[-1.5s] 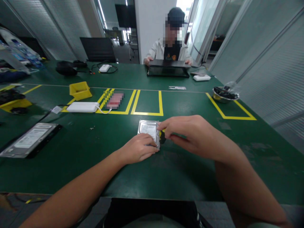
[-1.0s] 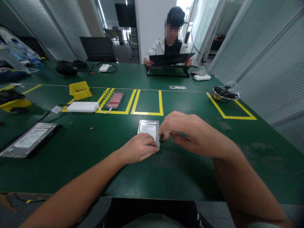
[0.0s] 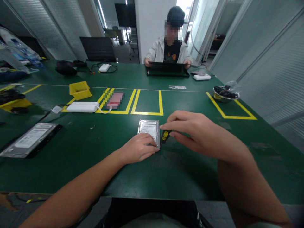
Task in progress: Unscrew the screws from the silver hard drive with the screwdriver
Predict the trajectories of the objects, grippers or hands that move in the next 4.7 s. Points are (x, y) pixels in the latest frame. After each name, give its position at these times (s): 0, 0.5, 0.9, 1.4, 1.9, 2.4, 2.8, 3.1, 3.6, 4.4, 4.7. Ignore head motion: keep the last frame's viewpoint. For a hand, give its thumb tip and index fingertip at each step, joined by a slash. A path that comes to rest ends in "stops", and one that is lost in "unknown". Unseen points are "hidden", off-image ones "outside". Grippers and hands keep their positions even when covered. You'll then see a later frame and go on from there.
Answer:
right hand: (174, 133)/(162, 134) (163, 137)/(171, 133) (163, 133)/(171, 133) (166, 132)/(167, 135) (173, 132)/(165, 133) (163, 137)/(170, 131) (169, 134)/(162, 135) (169, 136)/(164, 136) (172, 134)/(162, 135) (173, 132)/(163, 134) (176, 131)/(163, 132)

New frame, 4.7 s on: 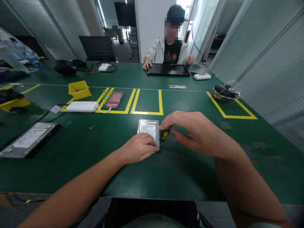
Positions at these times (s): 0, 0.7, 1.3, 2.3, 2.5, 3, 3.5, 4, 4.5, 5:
right hand: (175, 131)/(163, 132) (174, 133)/(162, 134) (168, 133)/(166, 130) (171, 135)/(161, 133) (169, 135)/(164, 132) (170, 133)/(162, 133) (173, 134)/(165, 138) (176, 133)/(166, 137) (169, 134)/(165, 136) (173, 133)/(163, 132)

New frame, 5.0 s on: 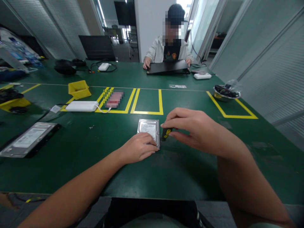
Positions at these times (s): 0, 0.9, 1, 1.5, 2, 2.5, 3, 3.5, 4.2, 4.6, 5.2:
black and yellow screwdriver: (165, 135) (171, 129) (179, 122) (174, 112) (167, 115) (166, 114) (165, 114) (163, 114) (162, 116) (163, 120) (163, 120)
left hand: (155, 152)/(159, 151) (153, 147)/(156, 142) (150, 143)/(153, 138) (142, 130)/(143, 126) (142, 130)/(142, 125) (141, 128)/(141, 125) (132, 123)/(135, 120) (133, 123)/(133, 120) (131, 128)/(137, 116) (135, 133)/(139, 115) (137, 148)/(141, 119)
right hand: (173, 133)/(163, 131) (169, 131)/(171, 126) (175, 122)/(180, 119) (171, 112)/(178, 110) (168, 125)/(169, 118) (165, 126)/(167, 119) (162, 125)/(166, 120) (162, 123)/(164, 119) (159, 122)/(163, 119) (144, 156)/(148, 127) (140, 164)/(148, 131)

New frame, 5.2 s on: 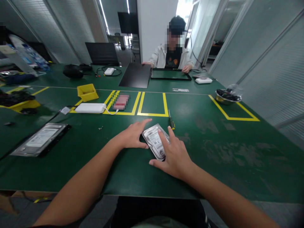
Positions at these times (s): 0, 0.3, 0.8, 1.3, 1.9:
silver hard drive: (157, 141) (157, 141) (156, 142) (165, 146) (235, 144)
left hand: (148, 147)/(151, 120) (150, 150)/(154, 122) (150, 155)/(155, 123) (152, 138)/(151, 117) (161, 145)/(163, 135)
right hand: (153, 162)/(160, 131) (152, 159)/(157, 129) (155, 158)/(156, 129) (168, 162)/(166, 130) (228, 147)/(243, 129)

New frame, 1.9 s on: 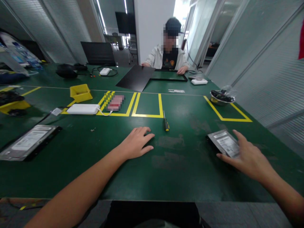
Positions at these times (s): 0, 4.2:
silver hard drive: (227, 145) (262, 140)
left hand: (152, 147)/(155, 136) (193, 185)/(190, 164)
right hand: (219, 148)/(234, 131) (244, 124)/(244, 127)

